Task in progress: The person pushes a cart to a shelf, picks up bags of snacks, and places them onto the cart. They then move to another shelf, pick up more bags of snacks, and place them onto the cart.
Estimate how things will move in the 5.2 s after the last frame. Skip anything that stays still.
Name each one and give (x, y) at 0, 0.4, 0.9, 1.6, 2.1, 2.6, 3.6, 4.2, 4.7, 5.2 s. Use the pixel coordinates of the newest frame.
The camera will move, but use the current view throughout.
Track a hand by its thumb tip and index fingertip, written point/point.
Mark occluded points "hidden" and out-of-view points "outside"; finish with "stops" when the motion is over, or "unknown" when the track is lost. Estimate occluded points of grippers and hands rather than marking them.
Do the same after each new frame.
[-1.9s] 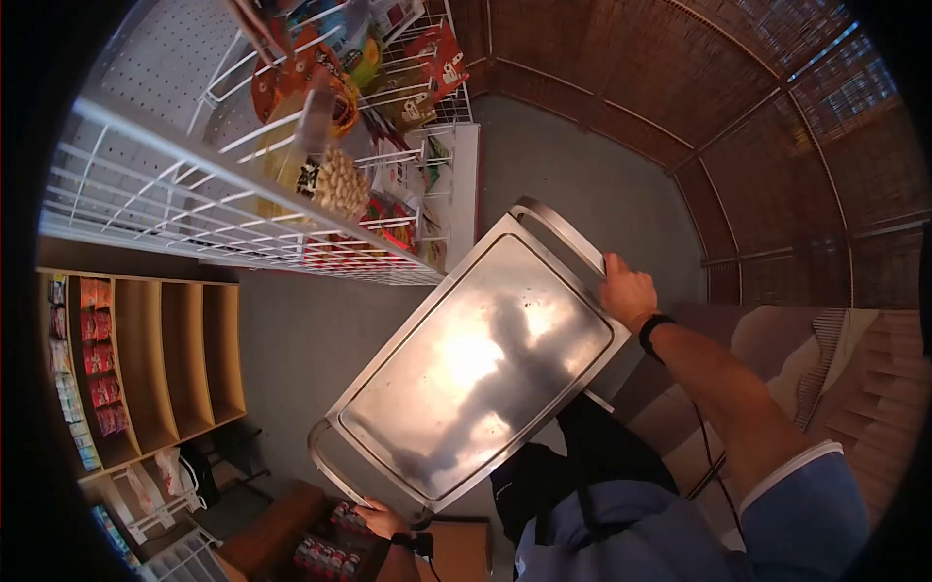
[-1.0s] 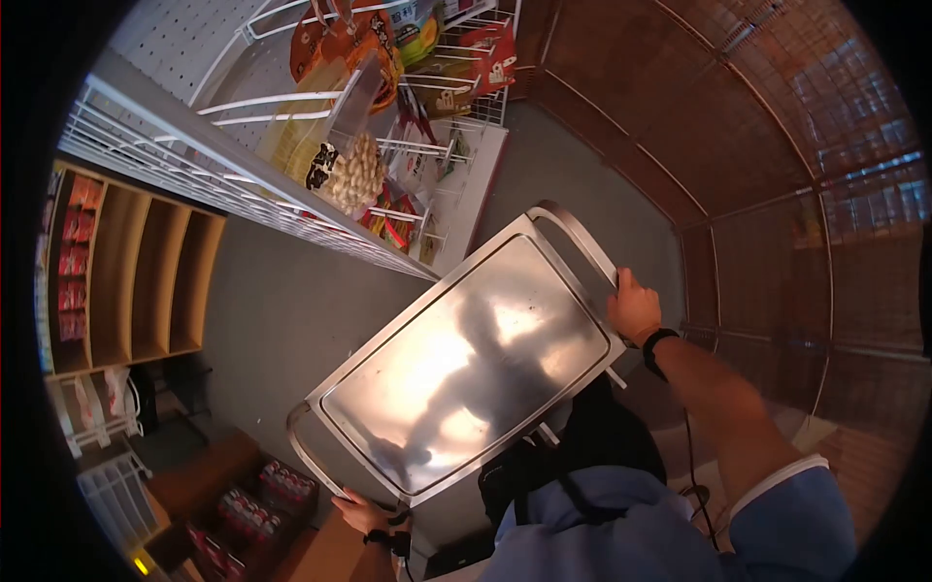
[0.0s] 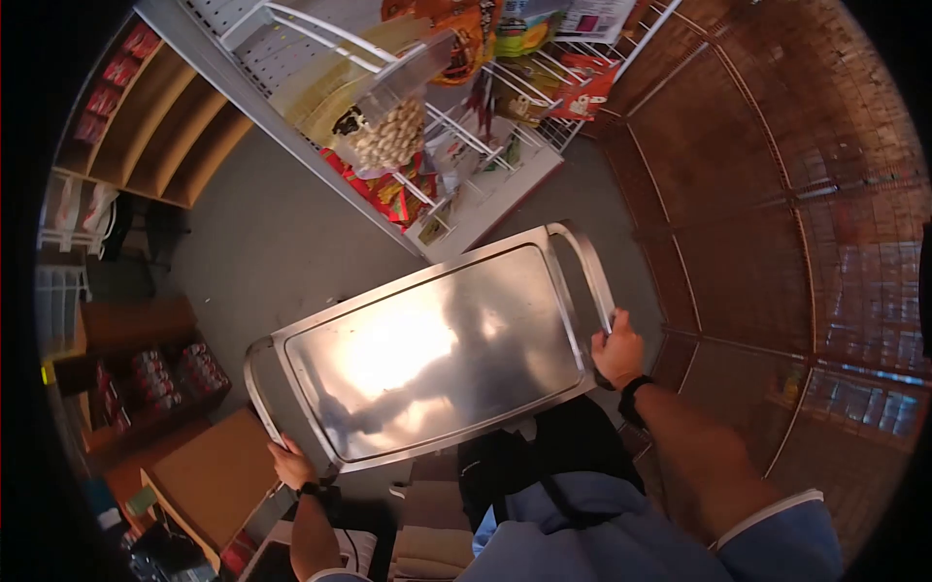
stainless steel cart: (430, 349) (455, 345) (463, 346) (520, 310) (516, 318) (511, 341) (528, 320) (549, 330) (561, 405) (578, 432)
left hand: (283, 434)/(281, 447) (316, 457)/(315, 471) (328, 459)/(329, 474) (437, 469)/(437, 484) (419, 477)/(422, 492) (417, 480)/(422, 494) (596, 348)/(573, 364) (676, 247)/(652, 261) (704, 404)/(694, 406) (711, 399)/(710, 396)
right hand: (602, 332)/(614, 314) (619, 297)/(628, 278) (622, 286)/(631, 263) (655, 208)/(654, 187) (647, 223)/(647, 200) (646, 231)/(647, 208) (645, 230)/(640, 211) (656, 175)/(653, 166) (671, 202)/(665, 197) (676, 211)/(669, 203)

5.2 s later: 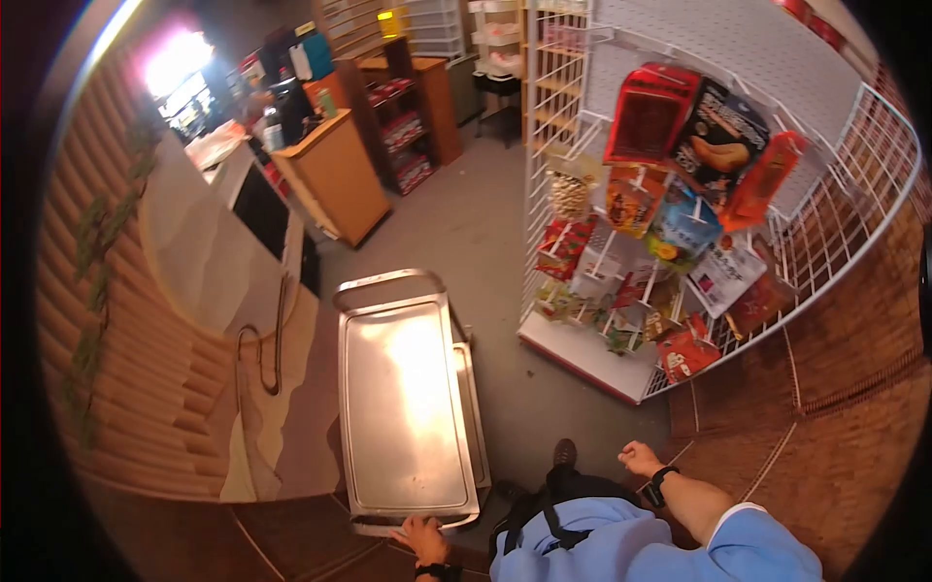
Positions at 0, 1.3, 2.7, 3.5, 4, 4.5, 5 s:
stainless steel cart: (405, 407) (397, 403) (397, 377) stops
clear bag of nuts: (569, 192) (567, 196) (526, 304) (412, 349) (373, 339) stops
clear bag of nuts: hidden (565, 184) (535, 257) (553, 311) (516, 314) (435, 312) (420, 324)
left hand: (440, 532)/(443, 530) (490, 480)/(484, 471) (498, 296)/(498, 295) (402, 350)/(387, 349) (351, 333)/(340, 326) (414, 328)/(423, 332) (396, 326)/(395, 341)
right hand: (619, 456)/(625, 451) (565, 196)/(593, 178) (530, 276)/(527, 278) (548, 315)/(557, 306) (522, 312)/(529, 302) (444, 299)/(451, 286) (482, 317)/(491, 313)

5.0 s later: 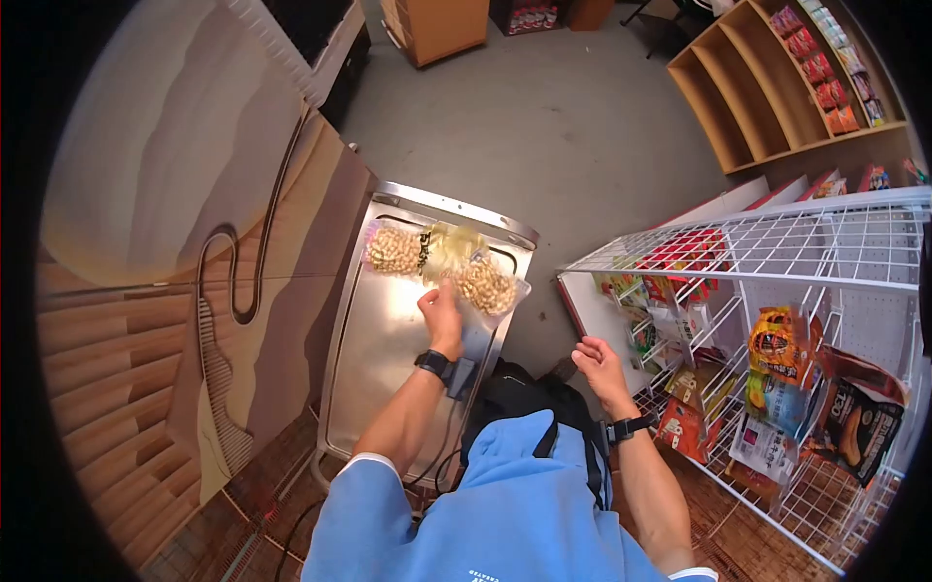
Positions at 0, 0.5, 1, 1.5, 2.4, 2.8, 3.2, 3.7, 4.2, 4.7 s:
red snack packets: (862, 375) (862, 375) (862, 375) (862, 375) (862, 375) (862, 375) (870, 375) (860, 401) (852, 421) (800, 431)
black chicken breast pouches: (855, 432) (855, 432) (855, 432) (855, 432) (855, 432) (855, 432) (855, 432) (864, 419) stops
left hand: (451, 283)/(439, 291) (500, 283)/(483, 282) (422, 264)/(388, 283) (419, 258)/(388, 226) (694, 361)/(693, 322) (842, 401)/(868, 355) (851, 393)/(851, 379) (848, 421)/(854, 385) (839, 443)/(847, 401) (790, 434)/(803, 406)
right hand: (573, 353)/(581, 340) (608, 417)/(614, 410) (619, 444)/(625, 440) (614, 440)/(623, 435) (672, 421)/(674, 412) (823, 486)/(829, 494) (819, 469)/(832, 472) (834, 464)/(846, 444) (828, 448)/(831, 435) (837, 444)/(844, 442)

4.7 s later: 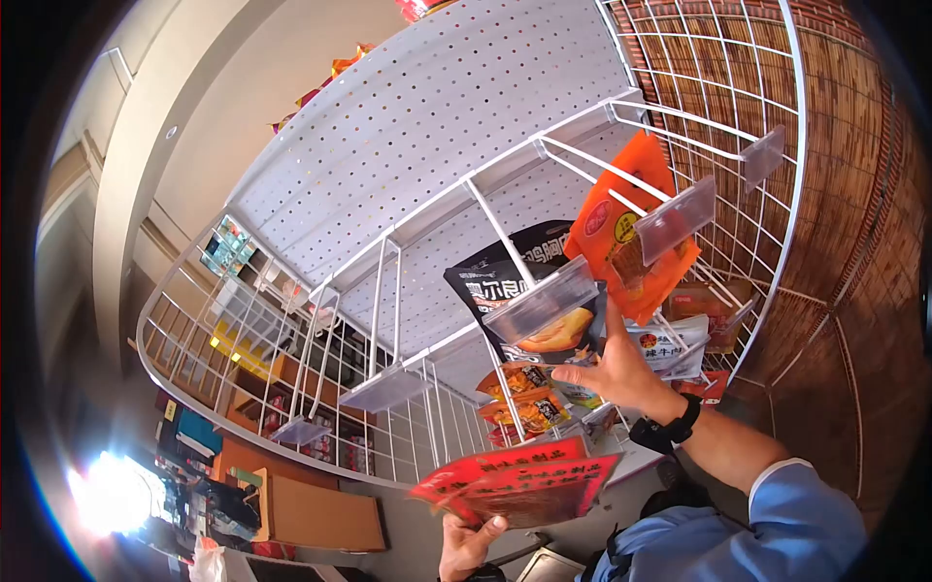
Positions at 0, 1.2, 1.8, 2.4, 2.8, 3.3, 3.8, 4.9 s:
red snack packets: (517, 487) (529, 511) (491, 511) (517, 505) (556, 499) (533, 527) (523, 538) (531, 541)
black chicken breast pouches: (532, 298) (540, 347) (589, 385) (587, 458) (613, 492) (585, 532) (576, 539) hidden
flat orange snack packet: (631, 230) (631, 230) (631, 230) (631, 230) (631, 230) (631, 230) (619, 269) (642, 511)
left hand: (499, 521)/(490, 489) (520, 542)/(519, 521) (497, 537)/(496, 503) (518, 532)/(516, 497) (550, 517)/(545, 499) (533, 542)/(537, 524) (526, 552)/(532, 535) (530, 550)/(533, 535)
right hand: (557, 375)/(593, 288) (589, 410)/(568, 344) (650, 446)/(623, 361) (606, 505)/(590, 467) (605, 519)/(590, 485) (667, 228)/(674, 196) (644, 276)/(639, 227) (593, 500)/(585, 483)

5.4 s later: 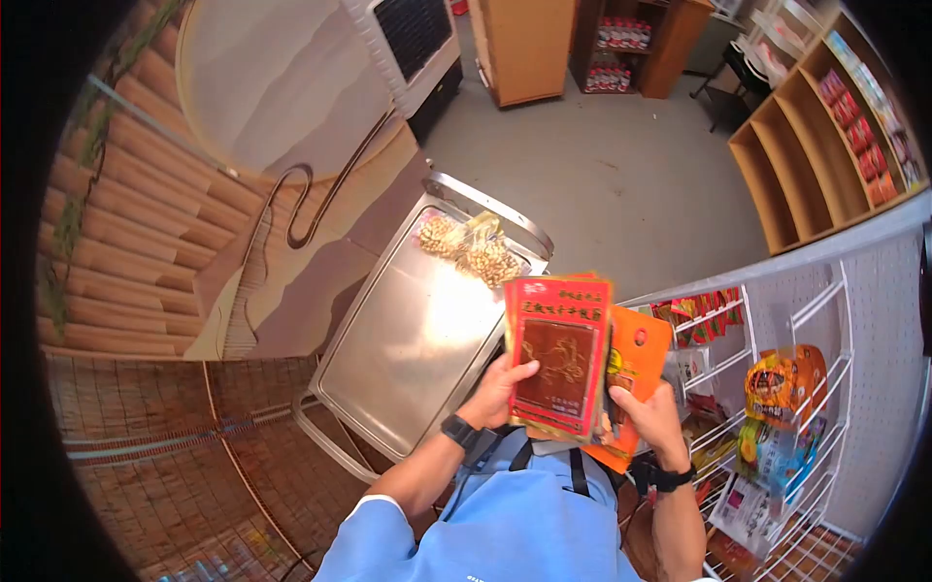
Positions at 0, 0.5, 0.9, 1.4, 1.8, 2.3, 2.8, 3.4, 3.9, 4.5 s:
red snack packets: (556, 358) (386, 321) (385, 304) (424, 276) (436, 279) stops
black chicken breast pouches: hidden (424, 315) (416, 300) (461, 310) (472, 324) (402, 307) stops
flat orange snack packet: (631, 381) (471, 316) (466, 330) stops
orange and yellow snack pouch: (779, 388) (779, 388) (779, 388) (779, 388) (779, 388) (779, 388) (782, 395) (757, 428) (659, 442) (593, 413)
orange and yellow snack pouch: (802, 379) (802, 379) (802, 379) (802, 379) (802, 379) (802, 379) (804, 388) (792, 426) (686, 434) (566, 371)
left hand: (537, 365)/(544, 346) (379, 338)/(383, 325) (376, 319)/(380, 313) (421, 294)/(418, 290) (427, 296)/(426, 292) (452, 330)/(449, 337) (547, 415)/(533, 402) (555, 396)/(549, 387) (634, 451)/(640, 422) (552, 397)/(556, 383)
right hand: (618, 390)/(617, 388) (446, 315)/(448, 303) (486, 309)/(494, 296) (621, 450)/(623, 453) (565, 414)/(575, 408) (639, 437)/(649, 432) (766, 400)/(788, 400) (754, 432)/(766, 413) (658, 444)/(672, 417) (586, 440)/(593, 416)

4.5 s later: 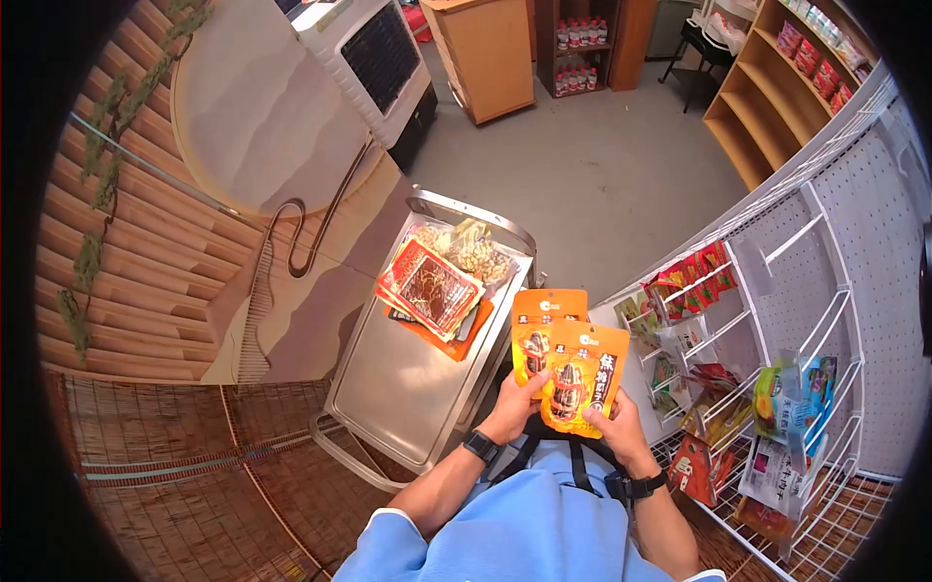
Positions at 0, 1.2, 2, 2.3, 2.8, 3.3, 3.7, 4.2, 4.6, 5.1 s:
orange and yellow snack pouch: (584, 380) (599, 385) (553, 353) (462, 275) (466, 258) (472, 263) (490, 279) stops
orange and yellow snack pouch: (543, 332) (462, 262) (476, 258) (476, 258) hidden hidden hidden hidden hidden hidden
blue and green prune pouches: (794, 399) (794, 399) (794, 399) (794, 399) (794, 399) (794, 399) (778, 401) (665, 441) (669, 449) (662, 441)
white beef jerky pouch: (775, 474) (775, 474) (775, 474) (775, 474) (775, 474) (775, 474) (775, 474) (775, 474) (775, 474) (777, 453)
left hand: (546, 373)/(549, 361) (468, 279)/(473, 279) (547, 366)/(537, 354) (462, 301)/(457, 277) (444, 256)/(449, 243) (466, 287)/(455, 260) (505, 351)/(507, 320) (655, 438)/(656, 396) (662, 452)/(663, 442) (661, 442)/(665, 429)
right hand: (585, 410)/(589, 388) (604, 413)/(612, 400) (574, 414)/(579, 399) (594, 420)/(601, 409) (614, 444)/(622, 438) (762, 438)/(777, 450) (780, 420)/(785, 416) (694, 461)/(710, 438) (762, 488)/(762, 491) (769, 473)/(775, 468)

